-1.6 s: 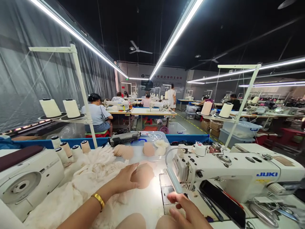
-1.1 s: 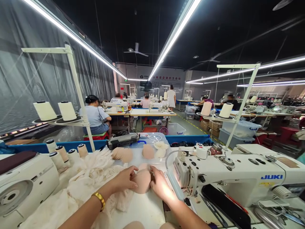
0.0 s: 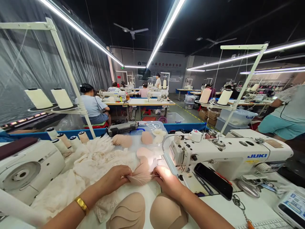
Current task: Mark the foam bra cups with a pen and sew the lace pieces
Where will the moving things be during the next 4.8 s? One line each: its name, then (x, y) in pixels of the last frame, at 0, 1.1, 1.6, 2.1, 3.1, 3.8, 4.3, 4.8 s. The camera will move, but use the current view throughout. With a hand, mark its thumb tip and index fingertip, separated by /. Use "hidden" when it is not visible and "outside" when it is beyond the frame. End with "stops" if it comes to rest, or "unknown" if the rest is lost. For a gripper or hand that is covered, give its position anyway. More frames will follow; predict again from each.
small stack of beige foam bra cups: (141, 174) (139, 176) (128, 178) (125, 214) (129, 209) stops
thick stack of beige foam bra cups: (168, 213) (168, 213) (168, 213) (168, 213) (174, 210) outside outside outside
left hand: (125, 179)/(128, 181) (119, 183)/(124, 184) (111, 185)/(115, 186) (116, 219)/(109, 219) (143, 156)/(143, 159) unknown
right hand: (156, 177)/(154, 177) (154, 172)/(146, 166) (145, 167)/(142, 169) (165, 205)/(156, 202) (187, 201)/(180, 198) outside/(161, 211) outside (193, 195)/(189, 182)

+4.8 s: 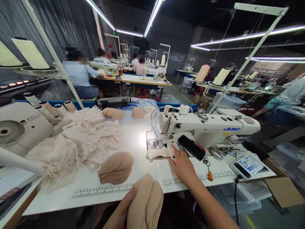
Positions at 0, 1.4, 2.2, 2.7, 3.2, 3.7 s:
thick stack of beige foam bra cups: (145, 204) (153, 196) (154, 193) (156, 193) (155, 186) (152, 182)
white marking pen: (171, 153) (172, 188) (171, 187) (172, 187) (170, 192) (161, 188)
left hand: (136, 187)/(147, 186) (139, 185)/(145, 178) (141, 179)/(147, 177) (142, 179)/(147, 175) (139, 172)/(143, 170) (138, 171)/(141, 169)
right hand: (170, 157)/(169, 149) (166, 193)/(163, 190) (163, 195)/(164, 197) (163, 194)/(163, 195) (163, 196)/(163, 201) (151, 207)/(151, 208)

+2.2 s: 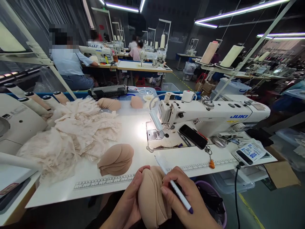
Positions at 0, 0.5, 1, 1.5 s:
thick stack of beige foam bra cups: (153, 197) (154, 196) (151, 187) (150, 181)
white marking pen: (174, 185) (174, 184) (172, 190) (161, 186)
left hand: (141, 170)/(148, 167) (142, 170)/(147, 166) (138, 164)/(143, 160) (137, 163)/(140, 160)
right hand: (164, 186)/(165, 188) (164, 185)/(164, 186) (164, 187)/(165, 192) (152, 197)/(152, 199)

